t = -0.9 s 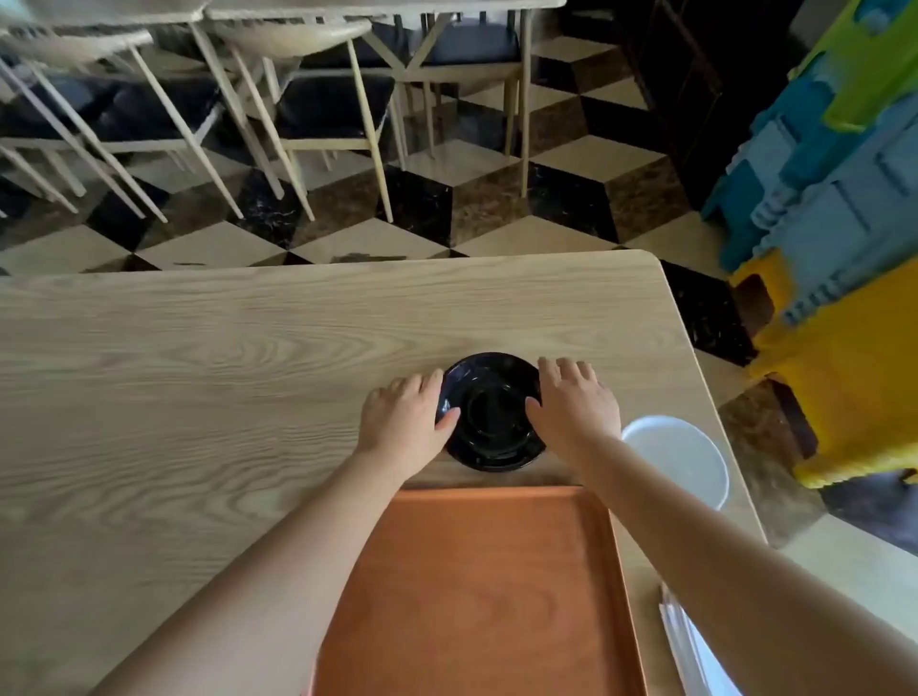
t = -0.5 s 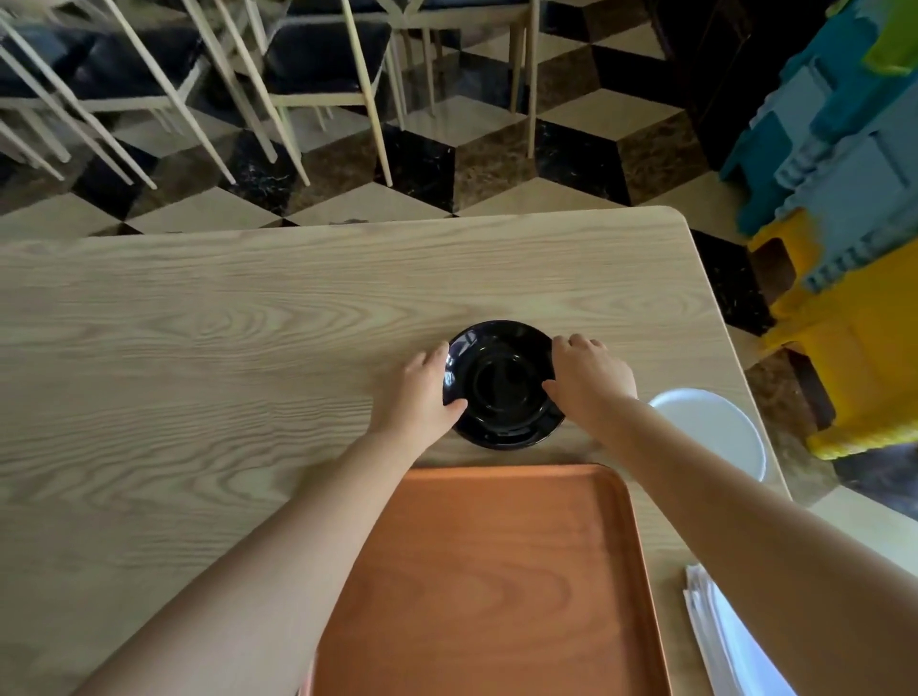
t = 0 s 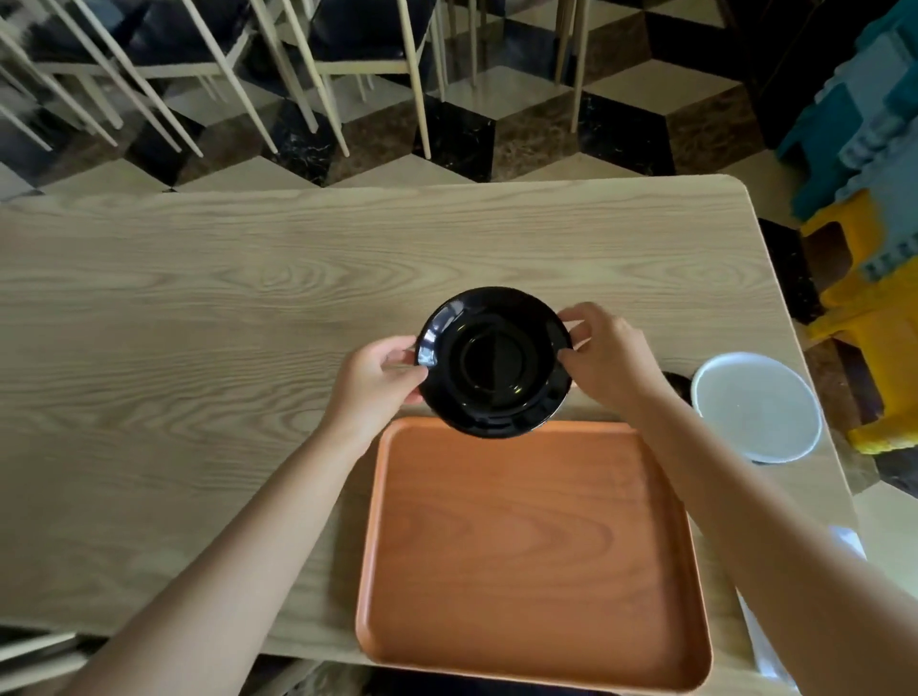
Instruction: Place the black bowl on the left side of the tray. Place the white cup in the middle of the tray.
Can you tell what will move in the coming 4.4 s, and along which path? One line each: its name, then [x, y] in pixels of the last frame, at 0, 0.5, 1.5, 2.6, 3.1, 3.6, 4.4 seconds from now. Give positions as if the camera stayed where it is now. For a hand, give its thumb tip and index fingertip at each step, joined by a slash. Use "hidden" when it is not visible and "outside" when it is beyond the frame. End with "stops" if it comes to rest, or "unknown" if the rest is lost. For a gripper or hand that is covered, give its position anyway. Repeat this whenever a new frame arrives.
black saucer-like bowl: [493, 362] [444, 482] [438, 486] [430, 483] stops
white cup with black handle: [756, 408] [756, 408] [756, 408] [732, 405] [701, 404] [623, 449] [632, 457]
left hand: [421, 370]/[428, 335] [368, 486]/[379, 441] [363, 484]/[359, 456] [692, 443]/[687, 394] [648, 460]/[653, 408] [583, 512]/[577, 465] [589, 522]/[582, 465]
right hand: [566, 350]/[554, 318] [517, 476]/[500, 439] [512, 476]/[508, 448] [748, 465]/[784, 414] [734, 489]/[763, 418] [664, 510]/[669, 430] [668, 523]/[672, 445]

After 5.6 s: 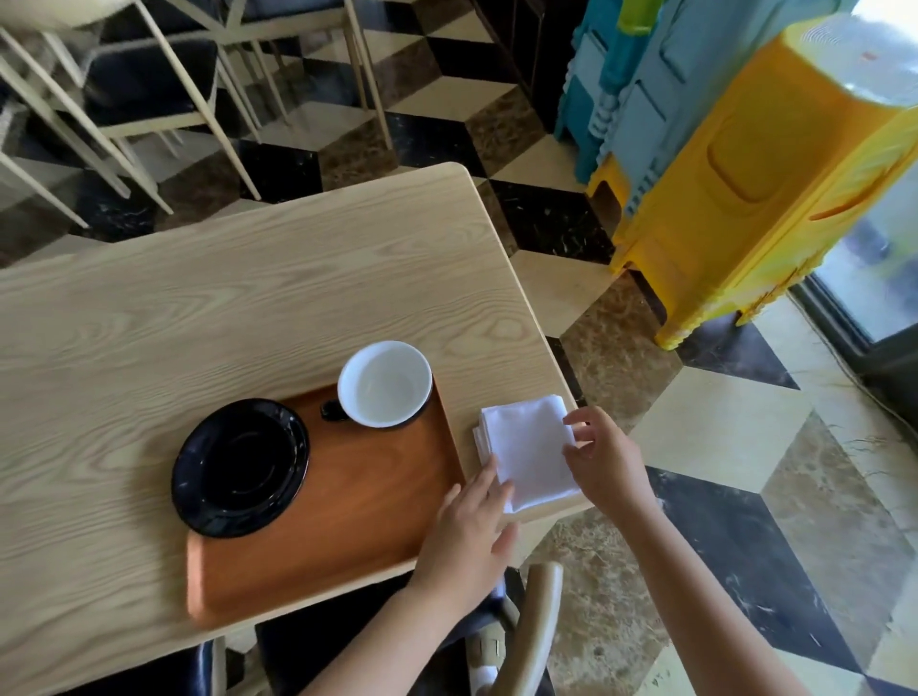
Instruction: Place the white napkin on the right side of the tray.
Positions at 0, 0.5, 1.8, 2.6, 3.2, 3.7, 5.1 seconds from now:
black saucer-like bowl: [241, 466] [241, 466] [241, 466] [244, 465] [249, 498] [245, 500] [228, 500]
white cup with black handle: [384, 385] [384, 385] [384, 385] [384, 385] [384, 385] [384, 385] [359, 403]
folded white napkin: [528, 452] [462, 463] [405, 495] [396, 498] stops
left hand: [516, 512]/[514, 467] [422, 498]/[396, 458] [380, 547]/[382, 498] [226, 578]/[216, 523] [228, 627]/[221, 567] [226, 602]/[219, 557] [318, 420]/[310, 393]
right hand: [571, 446]/[563, 422] [501, 458]/[487, 434] [441, 527]/[427, 480] [312, 536]/[297, 489] [312, 576]/[296, 528] [302, 561]/[293, 526] [405, 393]/[390, 371]

